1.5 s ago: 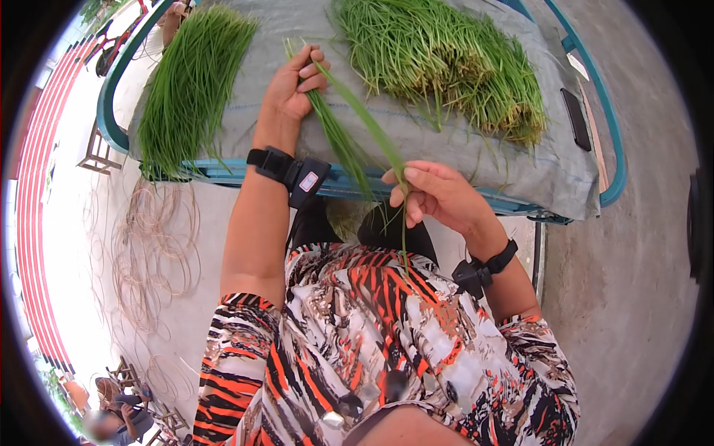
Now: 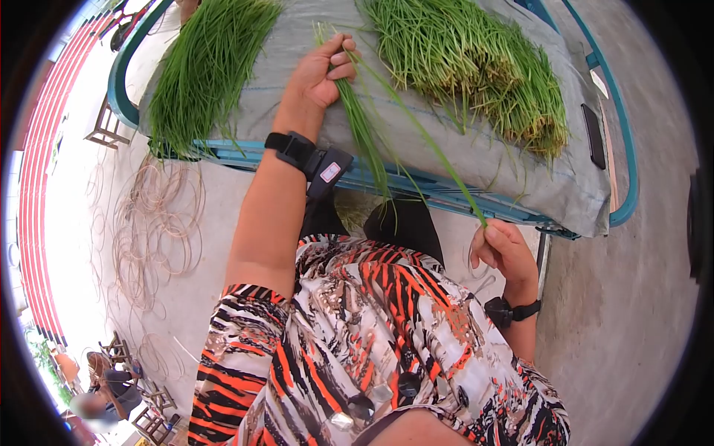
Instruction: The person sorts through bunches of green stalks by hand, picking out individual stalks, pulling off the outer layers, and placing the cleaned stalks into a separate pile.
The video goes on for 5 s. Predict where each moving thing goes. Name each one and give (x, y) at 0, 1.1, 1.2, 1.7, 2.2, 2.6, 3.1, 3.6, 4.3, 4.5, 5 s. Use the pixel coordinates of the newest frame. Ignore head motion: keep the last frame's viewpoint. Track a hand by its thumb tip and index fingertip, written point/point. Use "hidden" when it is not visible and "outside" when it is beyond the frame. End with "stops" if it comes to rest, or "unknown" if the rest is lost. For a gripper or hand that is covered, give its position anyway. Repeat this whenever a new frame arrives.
single green stalk: (422, 132) (398, 111) (399, 111) (393, 102) (391, 98) (398, 102) (396, 106) hidden hidden hidden hidden
right hand: (491, 228)/(478, 249) (500, 213)/(488, 222) (456, 198)/(450, 194) (406, 179)/(416, 181) (407, 155)/(414, 146) (406, 160)/(415, 159) (505, 81)/(510, 75) (478, 47)/(466, 40) (483, 49)/(483, 34) (475, 53)/(472, 34) (497, 42)/(489, 29)

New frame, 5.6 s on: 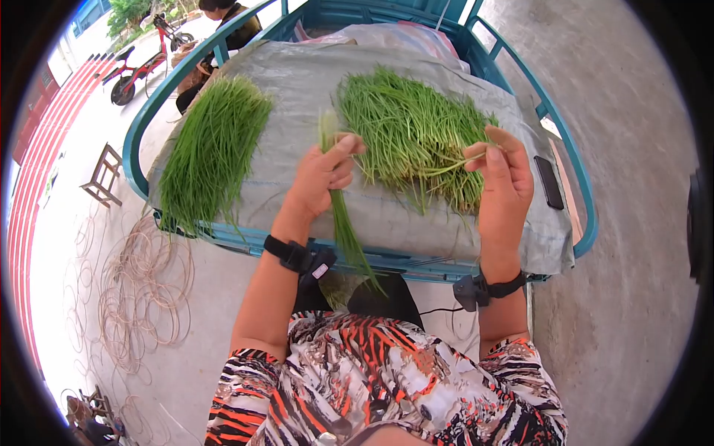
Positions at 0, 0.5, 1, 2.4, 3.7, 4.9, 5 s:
small bunch of green stalks: (337, 203) (380, 214) (376, 236) (333, 216) (334, 202) (359, 229) (359, 230)
single green stalk: (441, 169) (407, 223) (393, 239) (368, 206) hidden hidden hidden
left hand: (352, 139)/(363, 148) (421, 190)/(423, 208) (408, 190)/(413, 205) (320, 144)/(329, 146) (319, 142)/(327, 144) (401, 175)/(408, 195) (402, 179)/(407, 198)
right hand: (489, 149)/(482, 129) (443, 164)/(431, 146) (455, 156)/(439, 159) (407, 247)/(399, 264) (420, 135)/(411, 130) (437, 165)/(428, 161) (427, 168)/(421, 166)

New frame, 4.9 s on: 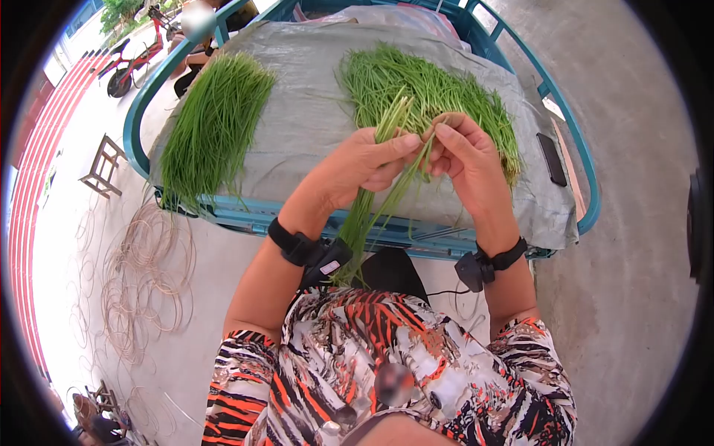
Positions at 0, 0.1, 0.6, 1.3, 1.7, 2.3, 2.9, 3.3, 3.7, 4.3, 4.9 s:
small bunch of green stalks: (366, 195) (366, 197) (374, 206) (342, 189) (341, 191) (342, 188) (340, 187) (337, 185) stops
single green stalk: (398, 190) (395, 189) (394, 188) (370, 184) (366, 176) (378, 181) (403, 181) (403, 183) (396, 170) (359, 176) hidden
left hand: (409, 138)/(417, 159) (411, 143)/(415, 163) (409, 153)/(415, 166) (338, 110)/(350, 113) (336, 115)/(345, 118) (336, 113)/(346, 115) (326, 112)/(338, 113) (328, 112)/(340, 114) (325, 111)/(337, 113) (322, 112)/(331, 114) (321, 110)/(330, 114)
right hand: (447, 128)/(437, 125) (436, 132)/(429, 131) (435, 126)/(434, 121) (403, 194)/(385, 197) (398, 223)/(394, 223) (383, 171)/(362, 170) (423, 191)/(396, 187) (431, 202)/(410, 199) (472, 232)/(463, 226) (515, 205)/(508, 195) (429, 114)/(425, 107)

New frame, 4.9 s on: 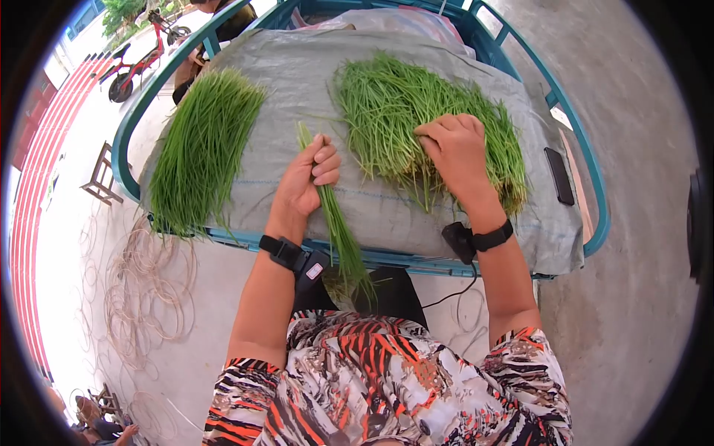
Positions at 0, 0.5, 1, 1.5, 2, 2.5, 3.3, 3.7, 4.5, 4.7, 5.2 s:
small bunch of green stalks: (331, 209) (330, 209) (341, 225) (369, 251) (369, 259) (371, 255) (332, 234) (329, 229) (321, 219) stops
single green stalk: hidden (455, 130) (409, 247) (393, 258) (388, 269) (394, 264) (377, 221) (378, 225) (367, 216) (364, 215) (379, 217)
left hand: (316, 135)/(325, 140) (324, 137)/(331, 140) (381, 169)/(394, 176) (413, 215)/(416, 227) (408, 223)/(409, 233) (403, 216)/(404, 226) (338, 158)/(349, 167) (330, 153)/(341, 161) (308, 138)/(315, 146) (304, 136)/(311, 143) (299, 136)/(303, 142)
right hand: (428, 139)/(425, 132) (515, 144)/(506, 134) (471, 184)/(457, 177) (449, 183)/(447, 175) (431, 201)/(423, 200) (474, 174)/(459, 173) (426, 216)/(387, 241) (405, 255)/(394, 272) (414, 248)/(389, 262) (410, 265)/(402, 283) (457, 284)/(448, 298)

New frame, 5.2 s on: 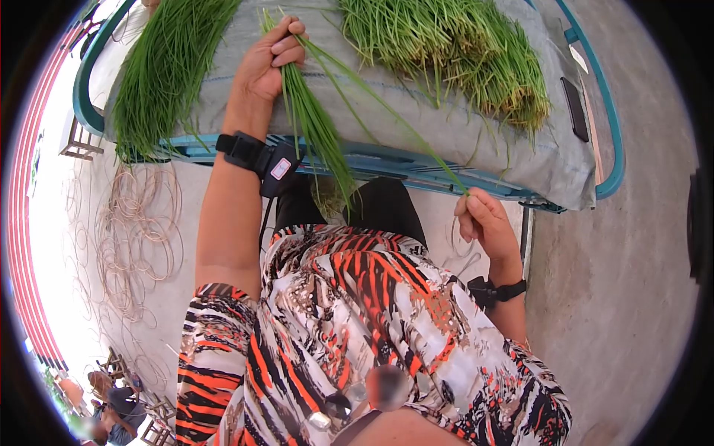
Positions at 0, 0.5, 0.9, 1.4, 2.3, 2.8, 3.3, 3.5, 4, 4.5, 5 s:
small bunch of green stalks: (307, 109) (307, 107) (307, 106) (306, 103) (306, 91) (310, 91) (310, 97) (311, 100) (360, 114) (364, 134) (360, 138)
single green stalk: (382, 105) (352, 95) (352, 92) (347, 96) hidden hidden hidden hidden hidden hidden hidden
single green stalk: hidden hidden hidden hidden hidden hidden (484, 25) (481, 91) (403, 107) (398, 127) (412, 141)
left hand: (283, 19)/(288, 23) (281, 15)/(287, 21) (283, 15)/(289, 19) (283, 18)/(290, 21) (280, 14)/(292, 12) (284, 15)/(297, 13) (285, 13)/(304, 15) (307, 7)/(332, 11) (422, 60)/(425, 81) (414, 72)/(422, 84) (402, 79)/(417, 94)
right hand: (474, 197)/(462, 213) (408, 194)/(403, 185) (382, 180)/(381, 177) (396, 190)/(395, 191) (463, 16)/(456, 3) (456, 19)/(450, 11) (533, 22)/(516, 16) (536, 35)/(512, 29) (456, 49)/(439, 48) (458, 58)/(440, 53) (459, 57)/(444, 50)

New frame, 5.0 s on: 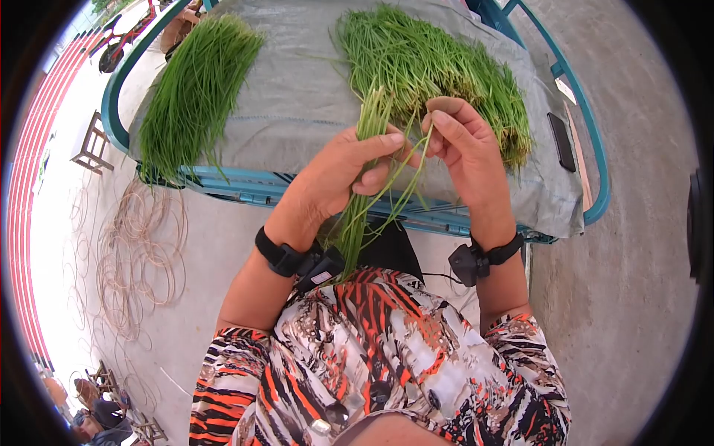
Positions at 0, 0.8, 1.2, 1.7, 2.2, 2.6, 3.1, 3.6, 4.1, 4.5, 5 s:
small bunch of green stalks: (361, 185) (366, 195) (365, 194) (361, 195) (361, 198) (368, 201) (341, 193) (306, 175) (305, 166) stops
single green stalk: (404, 187) (397, 197) (398, 190) (393, 193) (385, 195) (391, 202) (372, 186) (347, 165) (359, 151) (361, 147) (373, 162)
left hand: (397, 136)/(409, 147) (411, 156)/(421, 162) (404, 150)/(412, 157) (401, 153)/(406, 160) (399, 160)/(402, 165) (407, 165)/(413, 175) (365, 135)/(379, 152) (310, 93)/(328, 99) (305, 82)/(317, 85) (300, 83)/(309, 85) (294, 83)/(303, 85)
right hand: (444, 114)/(431, 107) (436, 122)/(424, 113) (417, 146)/(417, 140) (415, 155)/(416, 155) (472, 154)/(459, 155) (416, 151)/(412, 155) (457, 116)/(432, 130) (382, 155)/(339, 193) (385, 167)/(374, 197) (409, 200)/(404, 226) (459, 250)/(455, 271)

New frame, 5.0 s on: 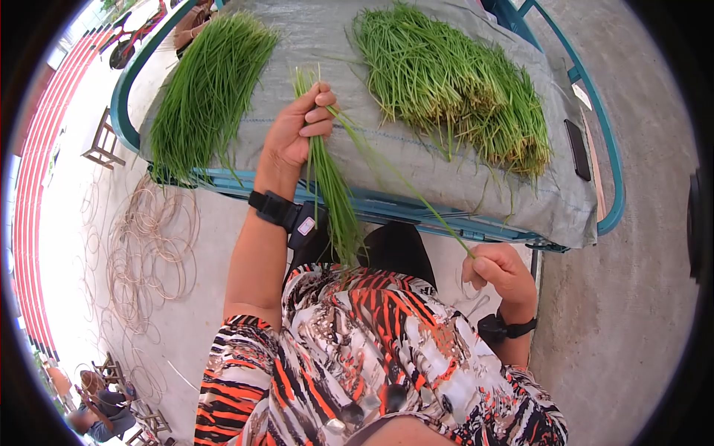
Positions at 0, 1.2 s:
small bunch of green stalks: (325, 167) (347, 158)
left hand: (312, 85)/(321, 88) (331, 75)/(342, 80)
right hand: (475, 261)/(470, 281) (475, 86)/(470, 71)

